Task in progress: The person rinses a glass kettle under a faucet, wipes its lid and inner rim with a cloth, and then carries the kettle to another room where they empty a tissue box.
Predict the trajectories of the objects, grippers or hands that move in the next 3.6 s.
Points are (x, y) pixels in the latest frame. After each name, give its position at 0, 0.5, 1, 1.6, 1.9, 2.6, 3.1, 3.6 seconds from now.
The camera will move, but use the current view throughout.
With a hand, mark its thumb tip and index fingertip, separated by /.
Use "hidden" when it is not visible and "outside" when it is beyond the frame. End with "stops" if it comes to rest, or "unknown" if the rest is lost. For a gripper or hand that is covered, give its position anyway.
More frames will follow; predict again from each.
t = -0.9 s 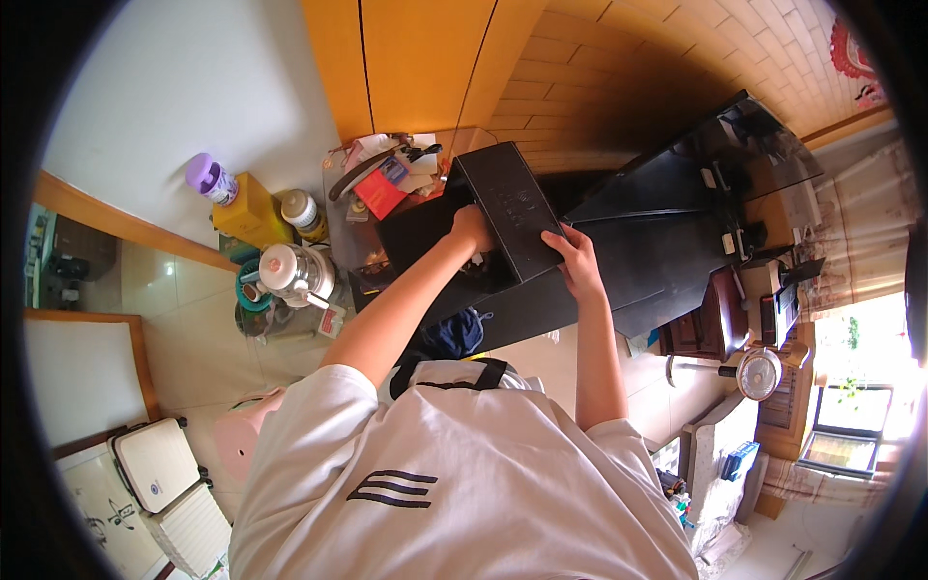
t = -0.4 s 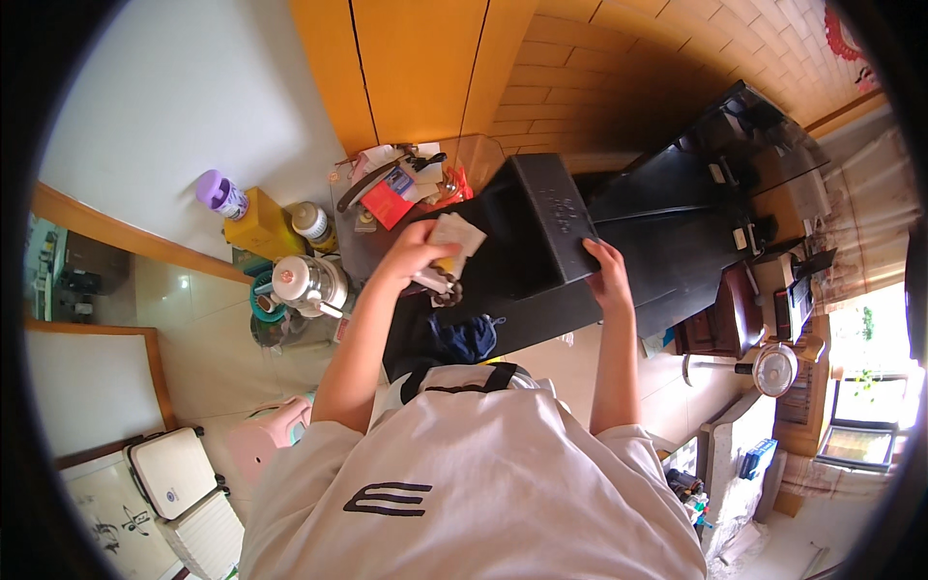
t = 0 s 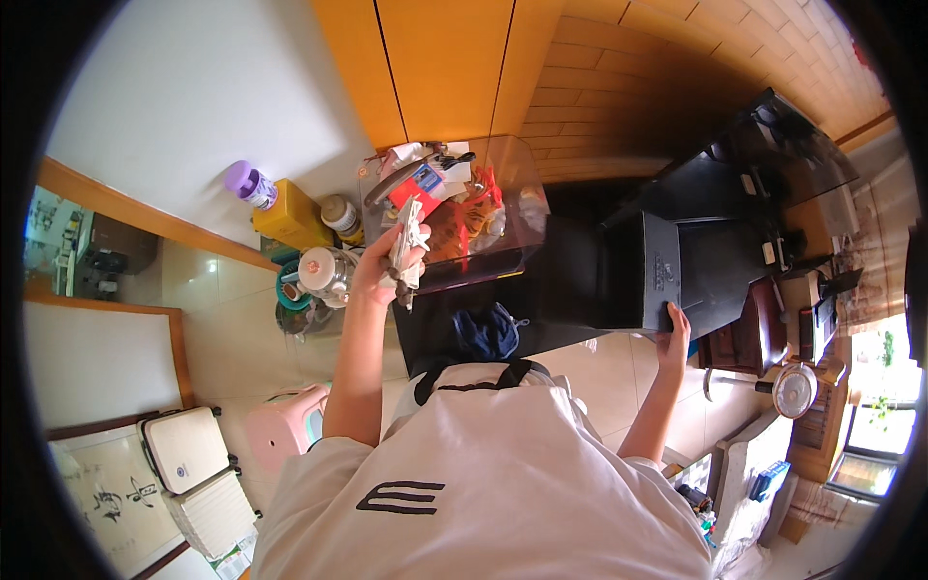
black tissue box: (642, 273) (588, 293) (594, 297) (581, 289) stops
bunch of paper receipts with bead bracelet: (407, 246) (453, 279) (490, 288) (508, 294) (501, 272) (451, 187) (456, 176) (456, 176)
yellow photo card: hidden hidden hidden hidden hidden (481, 175) (483, 173) (511, 171)
left hand: (396, 225)/(419, 217) (422, 242)/(451, 236) (451, 259)/(485, 243) (474, 259)/(507, 249) (469, 233)/(491, 232) (427, 187)/(416, 165) (482, 192)/(481, 170) (508, 172)/(521, 176)
right hand: (671, 305)/(666, 300) (602, 304)/(612, 302) (579, 323)/(610, 303) (547, 304)/(549, 282) (508, 285)/(513, 262) (558, 255)/(559, 243) (585, 300)/(582, 293) (609, 308)/(604, 298)

